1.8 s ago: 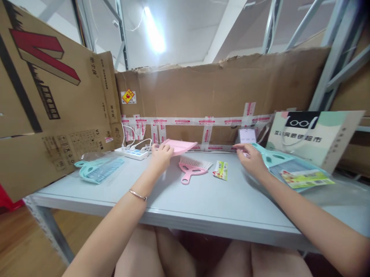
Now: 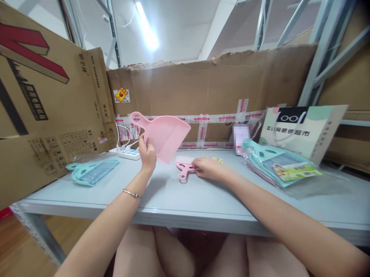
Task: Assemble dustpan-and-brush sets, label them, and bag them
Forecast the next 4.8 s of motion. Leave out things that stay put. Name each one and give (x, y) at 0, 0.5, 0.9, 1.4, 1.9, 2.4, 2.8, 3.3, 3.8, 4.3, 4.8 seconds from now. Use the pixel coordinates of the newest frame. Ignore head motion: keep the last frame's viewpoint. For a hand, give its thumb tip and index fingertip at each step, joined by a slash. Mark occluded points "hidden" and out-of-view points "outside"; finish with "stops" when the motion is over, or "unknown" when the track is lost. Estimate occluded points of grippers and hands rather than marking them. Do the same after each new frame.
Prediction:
pink dustpan: (165, 135) (177, 149) (175, 152) (177, 151) (177, 151) (209, 157) (213, 167) (211, 167) (208, 165) (182, 141) (181, 141)
pink brush with white bristles: (187, 168) (186, 156) (188, 158) (190, 157) (189, 157) (191, 159) (193, 166) (191, 167) (188, 164) (179, 145) (178, 144)
green and yellow label card: (217, 161) (217, 161) (217, 161) (217, 161) (217, 161) (217, 161) (217, 161) (215, 163) (219, 136) (182, 154) (172, 155)
left hand: (150, 137)/(149, 133) (172, 150)/(178, 141) (186, 155)/(185, 144) (183, 150)/(186, 147) (182, 150)/(185, 149) (183, 151)/(187, 148) (183, 154)/(187, 153) (183, 154)/(187, 153) (181, 153)/(183, 155) (170, 142)/(170, 146) (179, 145)/(172, 140)
right hand: (198, 170)/(195, 172) (198, 153)/(196, 154) (200, 150)/(201, 153) (190, 142)/(186, 142) (185, 139)/(185, 141) (197, 137)/(192, 139) (213, 163)/(218, 157) (215, 158)/(218, 154) (221, 130)/(230, 130) (184, 151)/(187, 157) (189, 148)/(192, 150)

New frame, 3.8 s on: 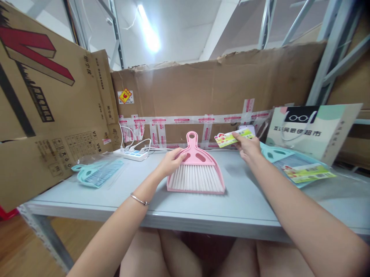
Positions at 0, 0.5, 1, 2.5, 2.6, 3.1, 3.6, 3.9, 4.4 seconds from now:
pink dustpan: (216, 166) (188, 141) (188, 141) (193, 144) (209, 134) (217, 139) (208, 149) (208, 162) (210, 167)
pink brush with white bristles: (195, 165) (185, 146) (185, 144) (194, 141) (208, 133) (216, 137) (207, 146) (206, 157) (207, 163)
green and yellow label card: (234, 137) (197, 155) (193, 157) (204, 139) (222, 131) (229, 134) (224, 137) (216, 146) (214, 151)
clear plastic bag: hidden hidden hidden (183, 167) (183, 167) (183, 167) (184, 169) (162, 168) (158, 170)
left hand: (187, 154)/(189, 156) (175, 143)/(175, 147) (185, 146)/(177, 141) (166, 156)/(168, 158) (173, 166)/(177, 170) (176, 154)/(173, 158) (175, 170)/(176, 169) (169, 158)/(171, 158) (169, 174)/(171, 173)
right hand: (228, 131)/(237, 131) (191, 152)/(194, 158) (196, 149)/(199, 151) (203, 143)/(204, 138) (214, 136)/(216, 130) (222, 141)/(223, 135) (216, 147)/(213, 142) (214, 155)/(210, 149) (214, 159)/(210, 156)

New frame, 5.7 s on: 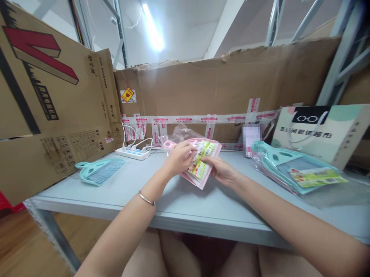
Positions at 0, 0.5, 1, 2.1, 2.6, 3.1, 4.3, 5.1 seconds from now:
pink dustpan: (195, 165) (197, 153) (203, 148) (201, 140) (200, 137) (198, 137) (188, 151) (203, 155)
pink brush with white bristles: (192, 155) (194, 149) (201, 144) (199, 134) (200, 132) (199, 132) (187, 147) (201, 153)
green and yellow label card: (200, 157) (205, 154) (209, 149) (208, 137) (209, 139) (201, 142) (193, 157) (212, 158)
clear plastic bag: (184, 142) (193, 139) (198, 144) (204, 145) (202, 141) (198, 144) (191, 161) (175, 145)
left hand: (194, 153)/(197, 153) (182, 139)/(185, 143) (203, 158)/(200, 147) (195, 161)/(190, 137) (185, 144)/(181, 147) (180, 142)/(177, 138) (183, 151)/(183, 149) (161, 143)/(164, 144)
right hand: (201, 160)/(198, 153) (204, 155)/(204, 148) (207, 150)/(207, 146) (215, 145)/(216, 144) (218, 146)/(216, 132) (211, 151)/(212, 140) (207, 155)/(204, 158) (216, 152)/(216, 149)

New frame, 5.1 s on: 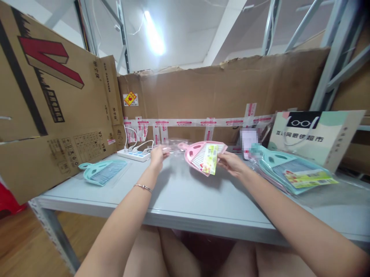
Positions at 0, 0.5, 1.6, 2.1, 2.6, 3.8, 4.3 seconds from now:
pink dustpan: (202, 157) (236, 133) (170, 150) (171, 159) (168, 163) stops
pink brush with white bristles: (200, 155) (236, 131) (187, 139) (191, 151) (194, 165) (190, 163) (190, 163)
green and yellow label card: (210, 159) (220, 174) stops
clear plastic bag: (175, 147) (140, 155) (111, 157) stops
teal dustpan: (288, 166) (288, 166) (288, 166) (288, 166) (288, 166) hidden (230, 144)
teal brush with blue bristles: (284, 162) (284, 162) (284, 162) (284, 162) (284, 162) hidden (228, 139)
clear plastic bag: (301, 172) (301, 172) (301, 172) (301, 172) (301, 172) hidden (233, 148)
left hand: (162, 145)/(165, 146) (143, 143)/(142, 142) (176, 144)/(168, 139) (167, 159)/(167, 159) (170, 180)/(167, 178) (178, 156)/(176, 156) (179, 153)/(178, 155)
right hand: (215, 154)/(215, 152) (244, 140)/(241, 138) (193, 144)/(192, 144) (197, 159)/(195, 161) (201, 169)/(195, 170) unknown

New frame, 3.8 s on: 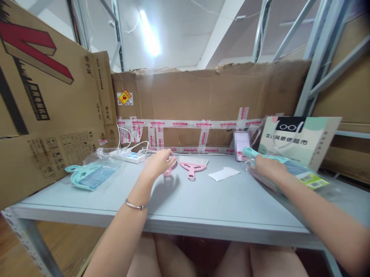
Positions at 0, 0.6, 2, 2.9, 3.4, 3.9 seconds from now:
teal dustpan: hidden (226, 145) (159, 132) (172, 135) (193, 138) (168, 147)
teal brush with blue bristles: hidden (224, 141) hidden (197, 163) stops
clear plastic bag: hidden (229, 150) (165, 129) (184, 135) (157, 128) hidden
left hand: (174, 158)/(171, 158) (175, 155)/(174, 156) (151, 135)/(147, 135) (159, 136)/(158, 136) (142, 137)/(142, 135) unknown

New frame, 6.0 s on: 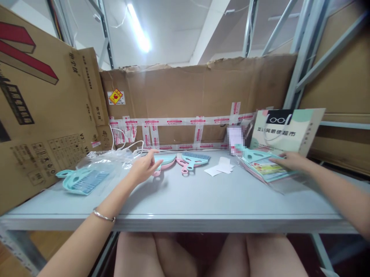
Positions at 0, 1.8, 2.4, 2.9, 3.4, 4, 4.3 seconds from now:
teal dustpan: (261, 162) (182, 147) (196, 149) (199, 146) (184, 149) (160, 142) (164, 156)
teal brush with blue bristles: (257, 158) (179, 144) (193, 144) (196, 141) (184, 143) (204, 133) (187, 159)
green and yellow label card: (267, 167) (191, 148) (206, 144) (209, 143) (219, 159) stops
clear plastic bag: (274, 169) (196, 150) (162, 139) (112, 152) stops
left hand: (161, 160)/(159, 155) (166, 141)/(166, 147) (145, 133)/(149, 138) (136, 139)/(124, 129) (178, 143)/(175, 136) (160, 138)/(153, 135) (159, 155)/(163, 154)
right hand: (267, 157)/(281, 155) (199, 152)/(206, 148) (203, 146)/(203, 147) (205, 143)/(203, 144) (222, 134)/(217, 135) (203, 138)/(199, 134) (191, 163)/(184, 162)

